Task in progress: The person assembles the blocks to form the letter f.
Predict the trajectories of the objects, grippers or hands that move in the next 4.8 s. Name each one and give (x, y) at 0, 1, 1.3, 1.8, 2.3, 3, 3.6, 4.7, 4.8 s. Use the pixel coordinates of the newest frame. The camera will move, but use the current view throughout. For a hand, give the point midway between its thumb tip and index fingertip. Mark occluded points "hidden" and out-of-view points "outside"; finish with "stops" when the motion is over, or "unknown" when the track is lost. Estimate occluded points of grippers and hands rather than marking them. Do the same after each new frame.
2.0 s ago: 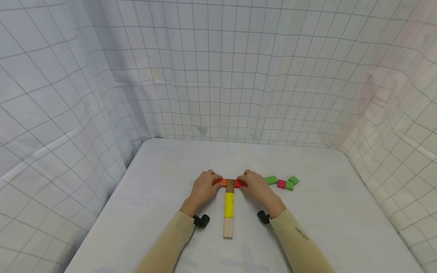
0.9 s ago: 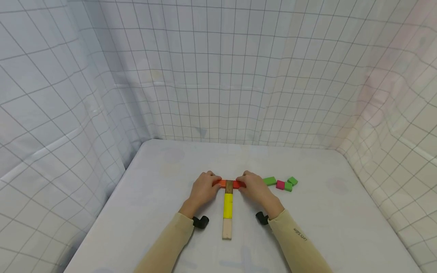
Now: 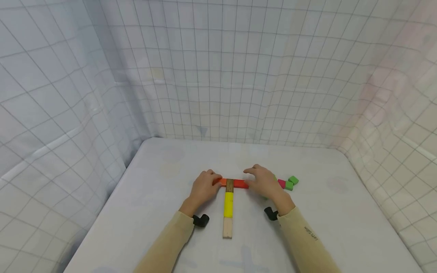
green rectangular block: hidden (263, 191) (262, 190) (262, 191) (264, 191) (265, 193) (264, 185) (247, 168) (246, 167)
right hand: (238, 177) (255, 189) (254, 190) (254, 191) (254, 191) (257, 189) (254, 183) (239, 165) (238, 164)

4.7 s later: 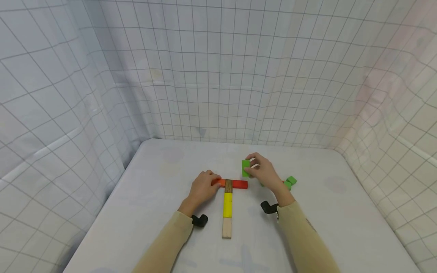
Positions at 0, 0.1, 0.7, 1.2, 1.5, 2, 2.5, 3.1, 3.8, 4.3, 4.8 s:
green rectangular block: (246, 168) (245, 168) (234, 168) (230, 171) stops
right hand: (238, 165) (236, 164) (227, 165) (223, 168) (222, 169) (222, 170) (222, 171) (221, 172) (224, 167) (235, 163) (251, 168)

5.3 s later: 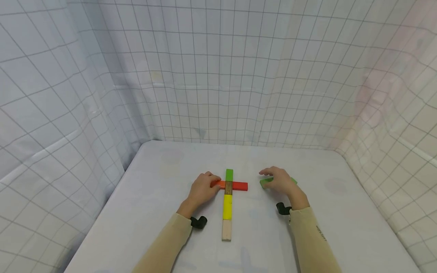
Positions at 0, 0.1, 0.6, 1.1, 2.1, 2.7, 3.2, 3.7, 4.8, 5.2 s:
green rectangular block: (266, 183) (266, 183) (265, 182) (266, 182) (263, 178) (256, 169) (247, 162) (239, 162) (235, 164) (233, 165)
right hand: (254, 180) (255, 181) (255, 183) (255, 184) (253, 181) (246, 170) (238, 164) (230, 164) stops

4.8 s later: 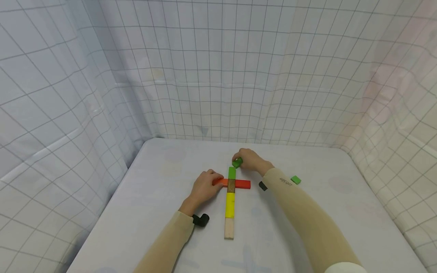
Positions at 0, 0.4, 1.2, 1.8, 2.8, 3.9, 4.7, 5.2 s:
right hand: (231, 163) (230, 163) (230, 163) (231, 164) (246, 157) (269, 174) (275, 185) (276, 185)

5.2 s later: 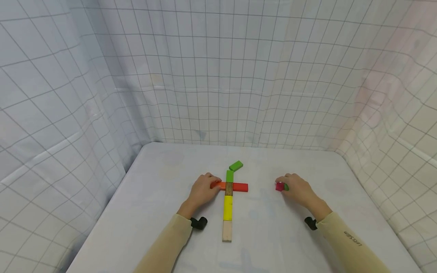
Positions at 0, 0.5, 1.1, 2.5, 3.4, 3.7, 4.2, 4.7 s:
small magenta block: (280, 187) (280, 186) (279, 185) (267, 173) (259, 163) (255, 161) (249, 161) (246, 162)
right hand: (273, 187) (272, 187) (272, 186) (260, 173) (252, 163) (249, 162) (243, 161) (241, 162)

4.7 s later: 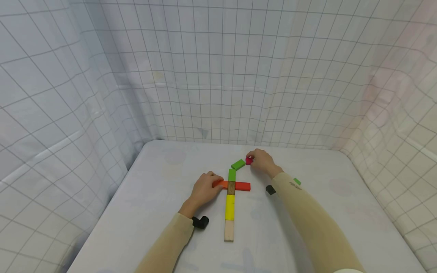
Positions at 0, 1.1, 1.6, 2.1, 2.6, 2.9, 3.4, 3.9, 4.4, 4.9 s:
right hand: (243, 161) (242, 161) (246, 159) (250, 156) (256, 159) (262, 162) (274, 169) (286, 178) (289, 183) (287, 184)

